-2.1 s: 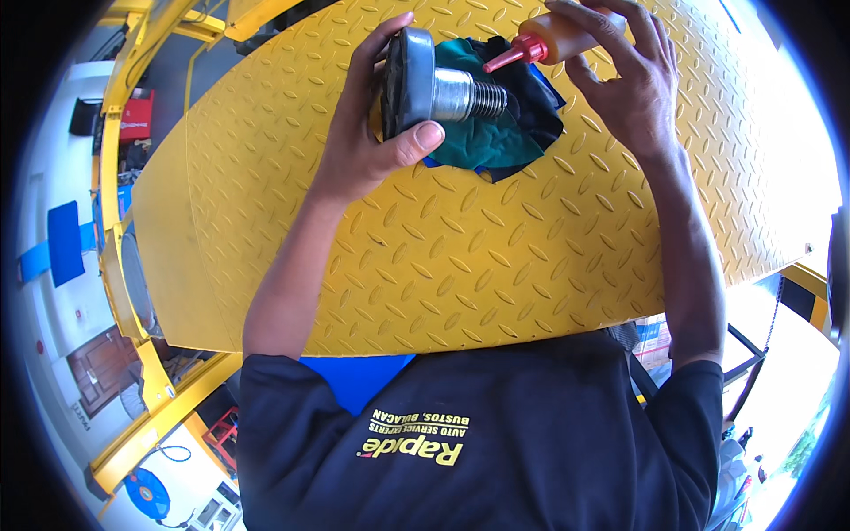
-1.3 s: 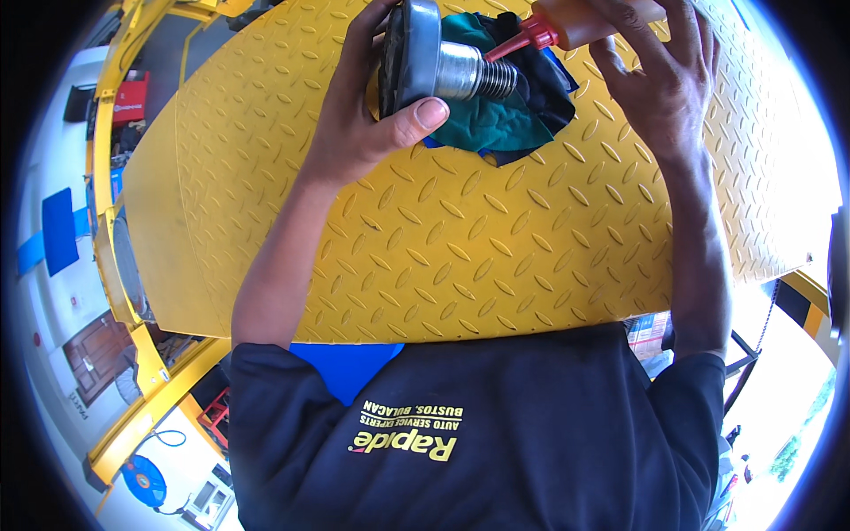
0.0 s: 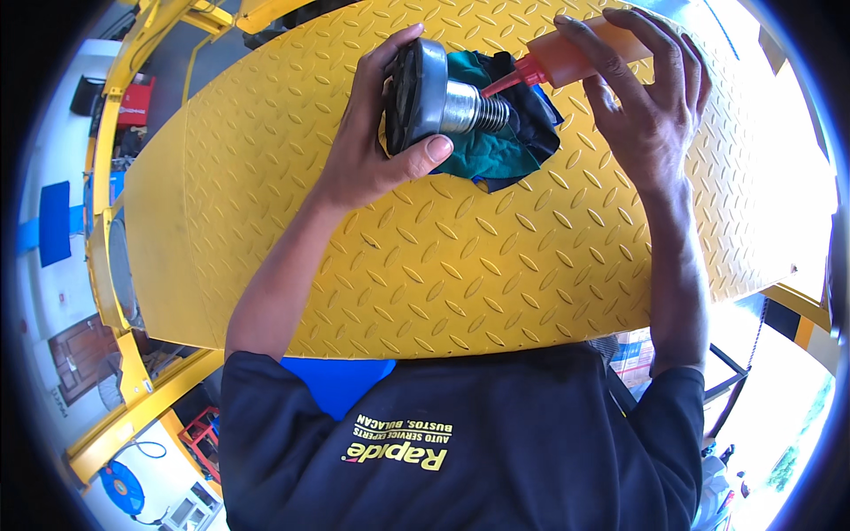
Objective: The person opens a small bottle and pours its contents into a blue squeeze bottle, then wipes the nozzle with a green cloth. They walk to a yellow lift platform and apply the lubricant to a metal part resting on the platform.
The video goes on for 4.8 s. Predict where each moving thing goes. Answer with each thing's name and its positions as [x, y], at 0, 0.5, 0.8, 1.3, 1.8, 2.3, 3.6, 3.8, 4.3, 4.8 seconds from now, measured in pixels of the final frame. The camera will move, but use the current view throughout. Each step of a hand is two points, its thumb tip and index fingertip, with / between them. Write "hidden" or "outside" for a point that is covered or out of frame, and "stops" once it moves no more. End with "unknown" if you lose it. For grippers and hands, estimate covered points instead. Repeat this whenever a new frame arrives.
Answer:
black rubber lift pad with threaded metal shaft: [438, 104] [438, 112] [441, 122] [441, 130] stops
orange squeeze bottle with red nozzle: [576, 53] [578, 58] [576, 66] [576, 64] [573, 64] [574, 65] [570, 67] [570, 66] [562, 71] [569, 66]
left hand: [450, 149]/[413, 33] [448, 166]/[410, 42] [450, 180]/[412, 59] [450, 194]/[413, 79] [455, 193]/[423, 80] [453, 189]/[420, 73] stops
right hand: [595, 54]/[569, 21] [594, 65]/[570, 32] [587, 82]/[561, 41] [584, 85]/[560, 41] [577, 86]/[554, 45] [580, 84]/[555, 44] [573, 85]/[545, 51] stops

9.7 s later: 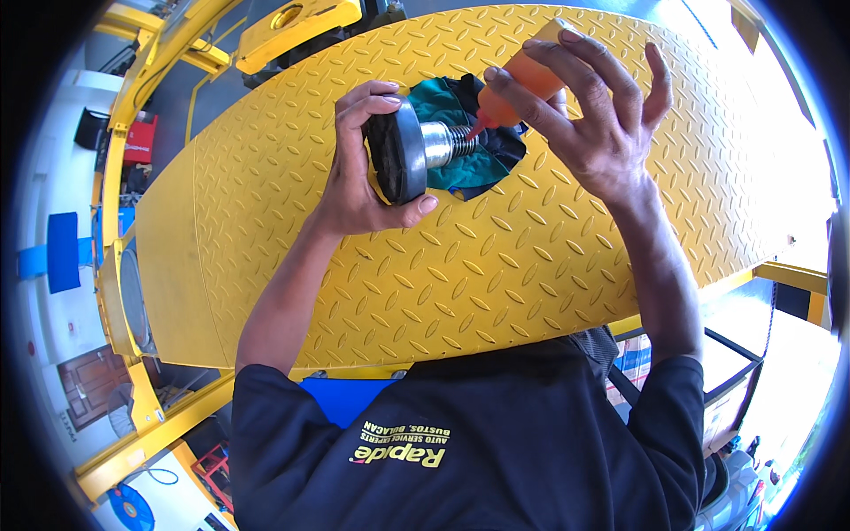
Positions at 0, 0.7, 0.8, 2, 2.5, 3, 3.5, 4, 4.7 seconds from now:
black rubber lift pad with threaded metal shaft: [418, 147] hidden hidden [420, 148] [419, 148] [418, 148] [419, 149] [380, 139] [365, 125]
orange squeeze bottle with red nozzle: [523, 80] [522, 82] [523, 81] [525, 76] [531, 75] [536, 74] [538, 71] [550, 55] [540, 54]
right hand: [518, 95]/[493, 80] [520, 96]/[493, 81] [520, 95]/[493, 80] [519, 91]/[496, 78] [522, 90]/[498, 74] [523, 87]/[500, 74] [547, 75]/[513, 56] [530, 78]/[549, 43] [389, 115]/[417, 97]

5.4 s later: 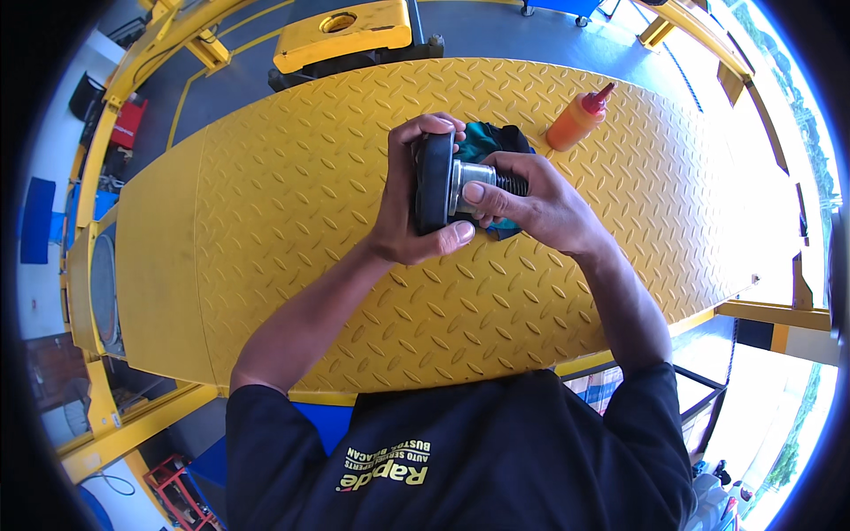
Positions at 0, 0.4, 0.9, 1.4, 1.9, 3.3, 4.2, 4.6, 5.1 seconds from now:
black rubber lift pad with threaded metal shaft: [453, 185] [450, 183] [332, 34] [327, 5] [368, 97] [333, 94] [348, 8] [341, 10] [353, 10]
green and black cloth: [495, 154] [495, 154] [470, 182] [471, 180] [472, 158] stops
left hand: [465, 230]/[439, 121] [467, 226]/[442, 118] [331, 37]/outside [321, 9]/outside [314, 82]/[362, 44] [282, 122]/[331, 6] [335, 30]/outside [347, 35]/outside [374, 17]/outside
right hand: [464, 200]/[474, 186] [462, 200]/[473, 180] [453, 169]/[461, 139] [449, 178]/[455, 147] [455, 193]/[449, 168] stops

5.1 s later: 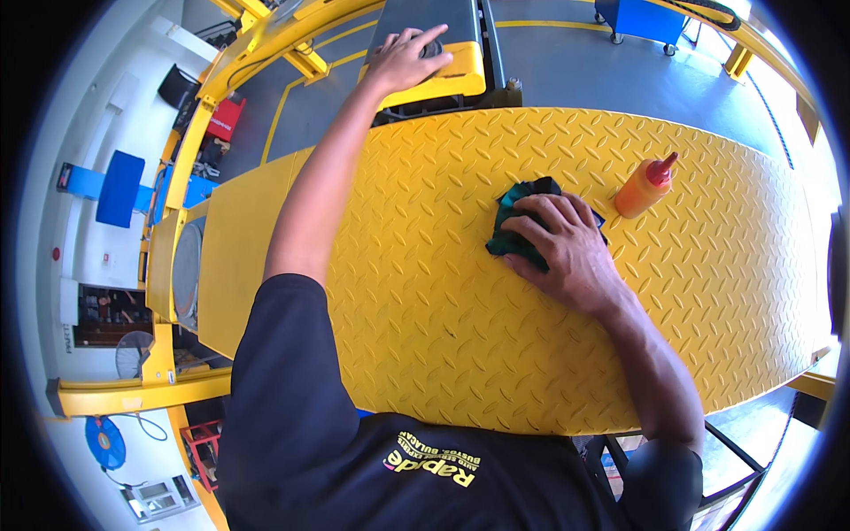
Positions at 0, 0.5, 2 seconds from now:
black rubber lift pad with threaded metal shaft: [428, 50] [445, 45] [419, 57]
left hand: [449, 59]/[437, 26] [480, 59]/[466, 22] [419, 87]/[432, 41]
right hand: [510, 257]/[512, 226] [535, 252]/[525, 217] [506, 263]/[504, 229]

